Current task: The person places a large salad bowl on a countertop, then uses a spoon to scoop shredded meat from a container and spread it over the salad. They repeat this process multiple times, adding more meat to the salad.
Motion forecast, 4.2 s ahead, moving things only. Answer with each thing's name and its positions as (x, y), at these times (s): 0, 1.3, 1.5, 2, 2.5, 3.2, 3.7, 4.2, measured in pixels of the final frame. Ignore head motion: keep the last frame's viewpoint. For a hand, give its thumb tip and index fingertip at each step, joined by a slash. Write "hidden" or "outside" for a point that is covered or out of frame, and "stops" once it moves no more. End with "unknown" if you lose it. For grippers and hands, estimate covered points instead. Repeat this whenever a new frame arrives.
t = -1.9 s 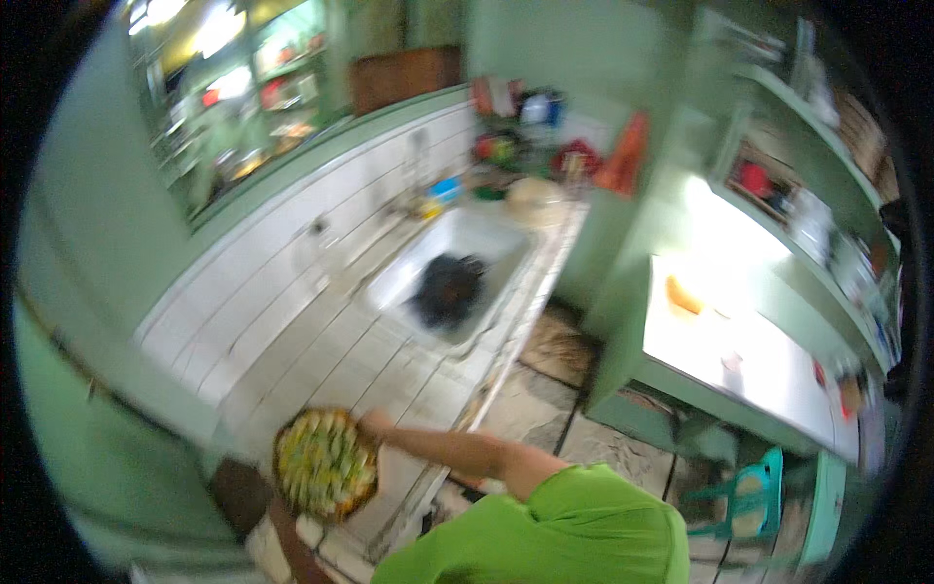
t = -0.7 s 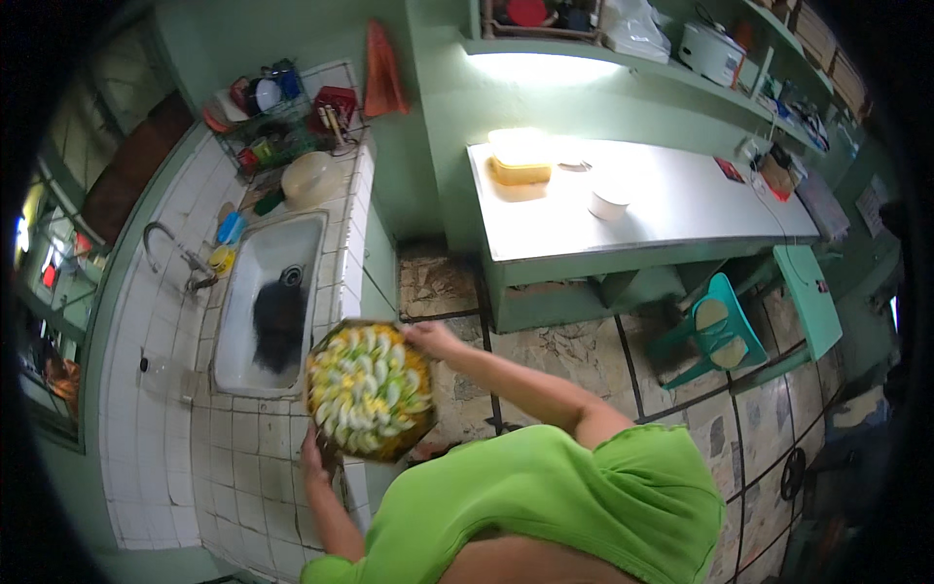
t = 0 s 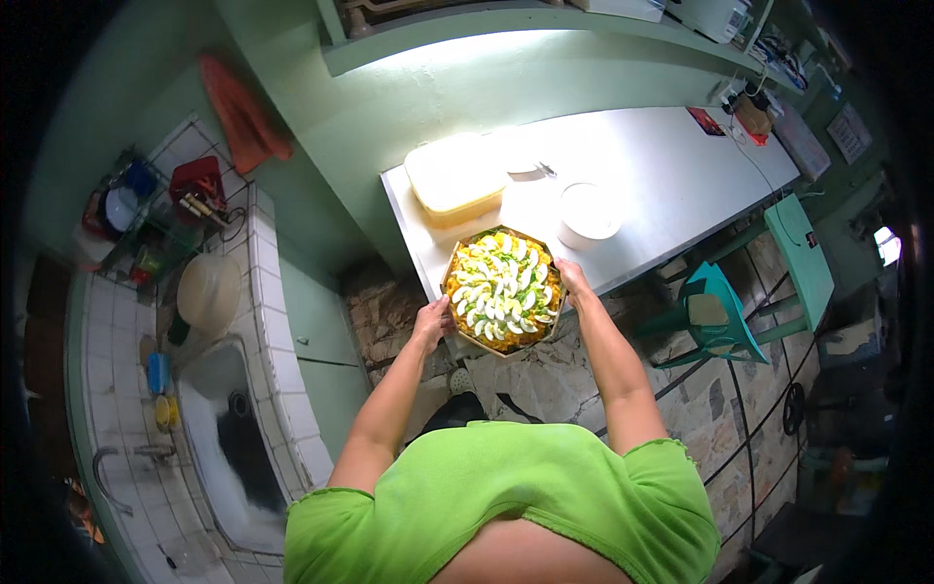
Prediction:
octagonal tray of food topped with sliced eggs: (504, 289) (502, 267) stops
round white plastic lid: (591, 207) (591, 212) (634, 157) (609, 194) stops
metal tongs: (540, 166) (540, 166) (540, 166) (540, 166) (596, 169) (619, 225) (604, 223) (551, 239)
left hand: (444, 297)/(453, 304) (545, 239)/(571, 258) (554, 245)/(570, 263) (454, 407)/(459, 406) (474, 465)/(473, 466) (442, 419)/(441, 420) (391, 432)/(392, 430) (399, 399)/(402, 399)
right hand: (552, 258)/(544, 262) (593, 239)/(597, 233) (634, 182)/(639, 177) (552, 167)/(555, 164) (615, 188)/(610, 177) (634, 240)/(640, 240) (625, 242)/(627, 237) (571, 254)/(571, 242)

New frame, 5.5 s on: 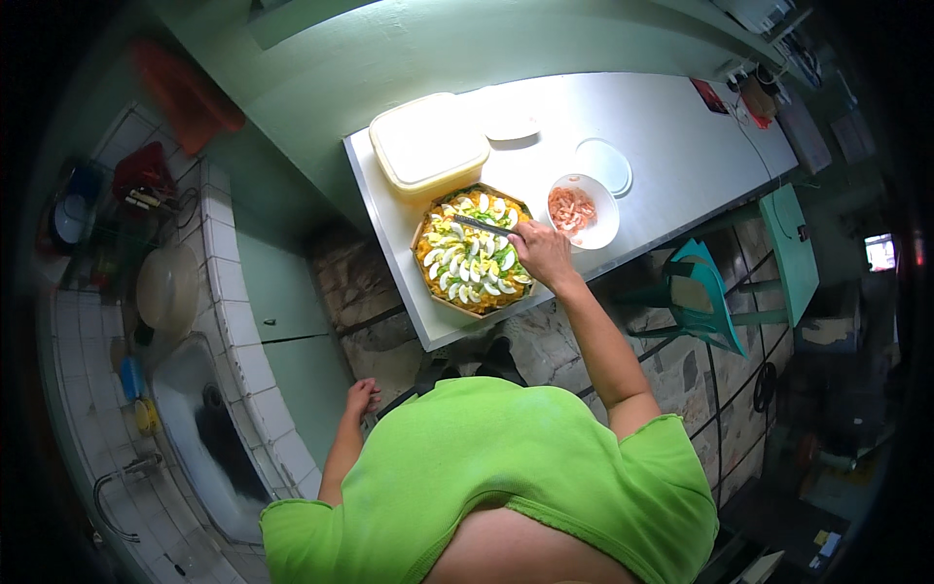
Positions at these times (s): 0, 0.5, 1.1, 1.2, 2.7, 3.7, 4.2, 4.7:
metal tongs: (487, 228) (551, 188) (598, 220) (602, 220) (592, 233) (471, 256) (603, 198) (604, 224)
left hand: (372, 379)/(375, 379) (368, 396)/(372, 399) (372, 374)/(371, 368) (373, 376)/(372, 371) (373, 369)/(375, 367) (375, 381)/(377, 379) (371, 384)/(373, 382) (374, 374)/(376, 371)
right hand: (513, 236)/(520, 235) (584, 208)/(586, 204) (617, 234)/(621, 235) (621, 235)/(625, 234) (617, 257)/(619, 248) (506, 270)/(500, 257) (617, 228)/(620, 223) (621, 237)/(624, 238)

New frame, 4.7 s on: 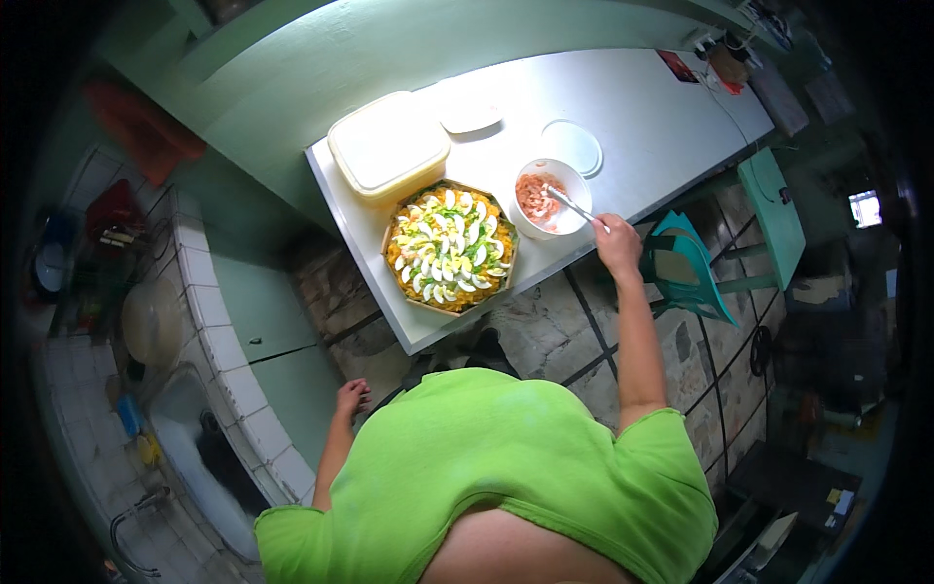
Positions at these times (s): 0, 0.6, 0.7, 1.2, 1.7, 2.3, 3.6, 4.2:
metal tongs: (575, 207) (472, 297) (475, 283) (570, 209) (520, 277) (580, 221) (565, 237) (583, 210)
right hand: (595, 219)/(598, 219) (506, 305)/(504, 290) (520, 291)/(520, 277) (594, 218)/(599, 222) (558, 285)/(557, 274) (605, 239)/(607, 237) (589, 276)/(590, 266) (606, 218)/(610, 220)

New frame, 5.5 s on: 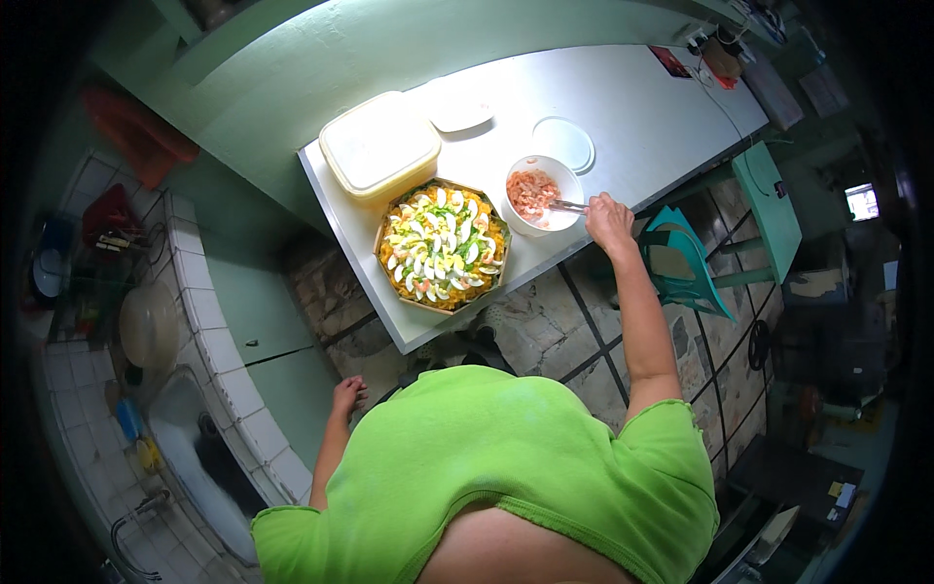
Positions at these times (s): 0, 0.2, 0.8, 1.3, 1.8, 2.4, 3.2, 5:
metal tongs: (569, 206) (573, 208) (486, 207) (566, 183) (557, 178) (451, 231) (495, 195) (490, 254)
left hand: (359, 377)/(361, 376) (361, 379)/(363, 378) (364, 381)/(367, 383) (308, 210)/(265, 197) (345, 380)/(319, 371) (352, 376)/(347, 371) (353, 387)/(351, 381) (355, 388)/(355, 383)
right hand: (590, 209)/(594, 210) (595, 209)/(602, 212) (522, 206)/(527, 207) (585, 197)/(589, 200) (583, 187)/(586, 192) (486, 238)/(487, 230) (534, 211)/(534, 205) (523, 265)/(525, 260)

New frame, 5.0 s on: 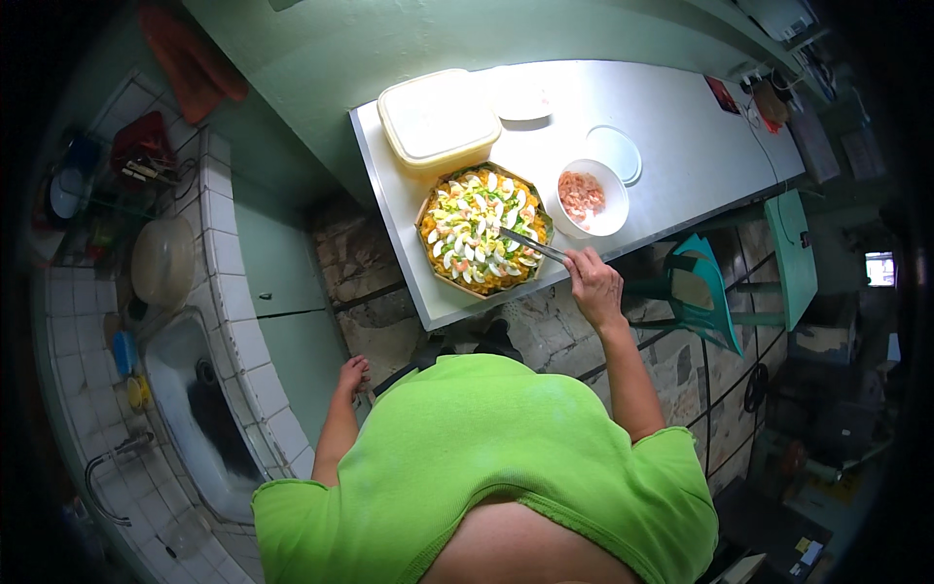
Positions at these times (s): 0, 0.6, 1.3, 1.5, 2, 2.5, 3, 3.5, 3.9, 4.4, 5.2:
metal tongs: (534, 245) (613, 212) (601, 202) (608, 196) (533, 232) (619, 207) (564, 220) (595, 194) (617, 208) (587, 231) (583, 229)
left hand: (364, 358)/(363, 353) (417, 313)/(419, 314) (357, 355)/(332, 339) (363, 398)/(356, 389) (363, 338)/(362, 334) (352, 352)/(354, 350) (359, 357)/(361, 352) (357, 351)/(360, 348) (358, 351)/(361, 347) (360, 358)/(363, 355) (355, 364)/(358, 361)
right hand: (565, 262)/(567, 258) (638, 222)/(637, 226) (625, 214)/(627, 219) (630, 210)/(629, 212) (571, 248)/(570, 237) (637, 218)/(641, 225) (600, 238)/(598, 232) (619, 226)/(620, 220) (635, 219)/(640, 225) (622, 249)/(621, 249) (613, 256)/(609, 255)

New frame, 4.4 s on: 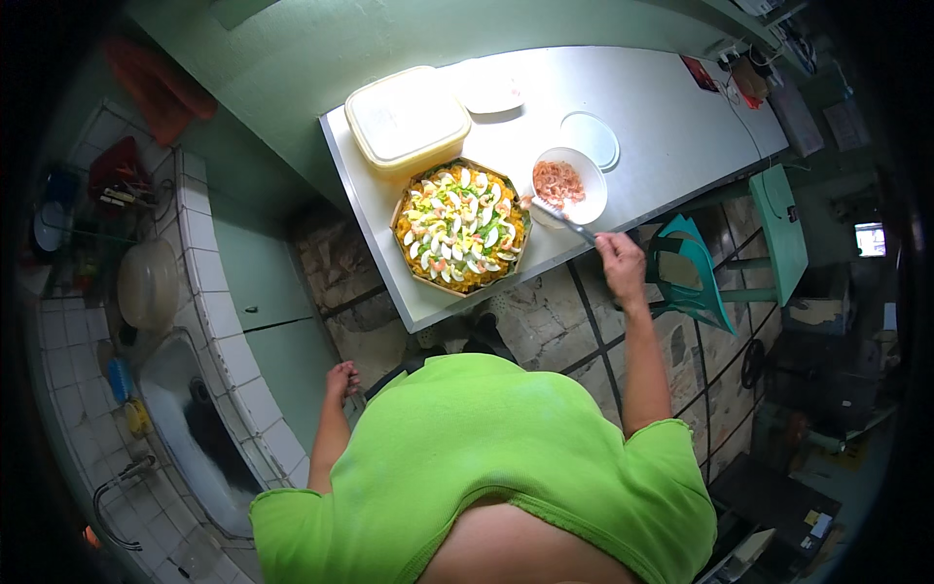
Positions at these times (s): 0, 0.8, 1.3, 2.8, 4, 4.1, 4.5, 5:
metal tongs: (565, 220) (561, 219) (503, 270) (492, 274) (590, 200) stops
right hand: (602, 236)/(601, 237) (593, 244)/(590, 243) (540, 281)/(541, 276) (529, 280)/(532, 276) (610, 205)/(614, 209) stops

